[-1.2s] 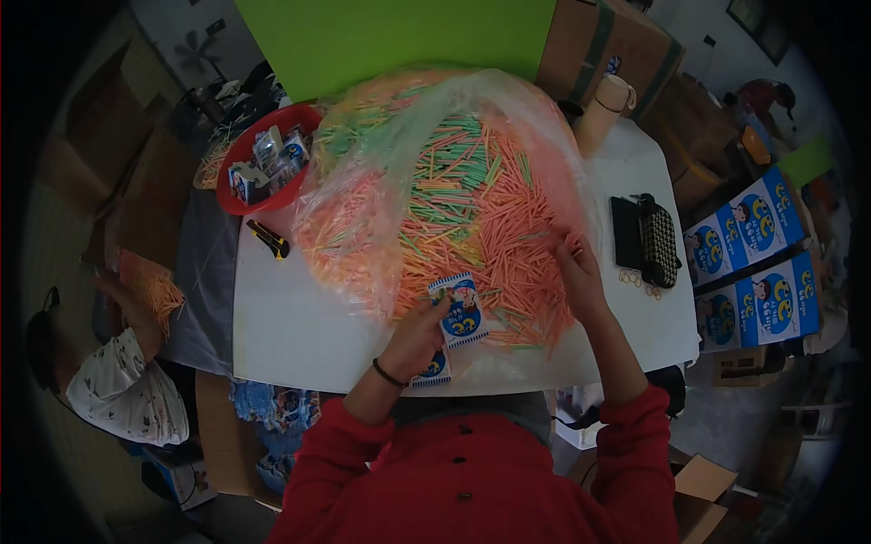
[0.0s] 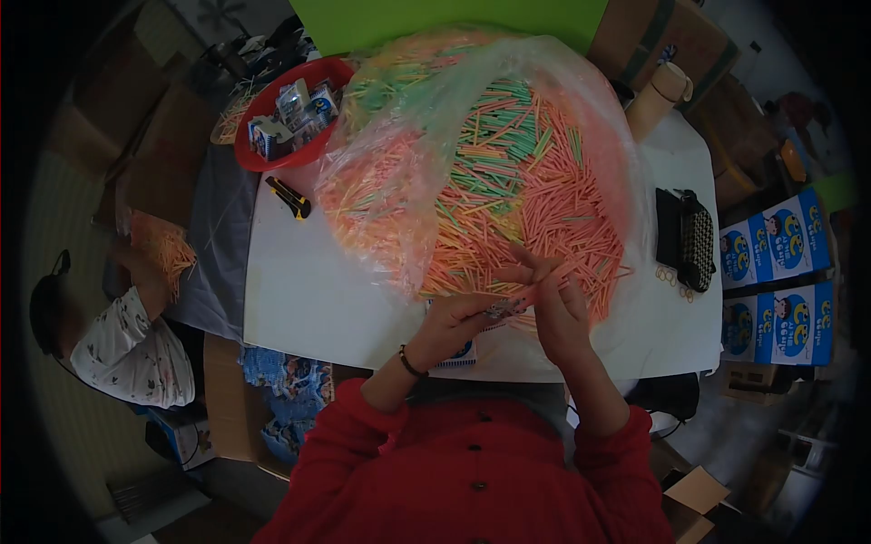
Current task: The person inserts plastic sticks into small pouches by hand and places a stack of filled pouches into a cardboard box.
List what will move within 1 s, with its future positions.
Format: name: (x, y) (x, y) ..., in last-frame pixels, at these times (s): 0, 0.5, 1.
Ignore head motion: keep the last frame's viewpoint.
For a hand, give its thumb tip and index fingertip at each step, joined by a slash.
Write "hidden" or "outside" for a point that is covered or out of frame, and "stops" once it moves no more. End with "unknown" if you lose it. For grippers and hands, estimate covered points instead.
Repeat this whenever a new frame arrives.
blue and white printed pouch: (493, 313) (458, 314) (474, 336)
small bunch of pink plastic sticks: (542, 284) (508, 306) (513, 316)
left hand: (493, 319)/(508, 302) (458, 328)/(467, 317) (479, 340)/(492, 321)
right hand: (551, 266)/(533, 278) (519, 314)/(516, 304) (529, 301)/(517, 310)

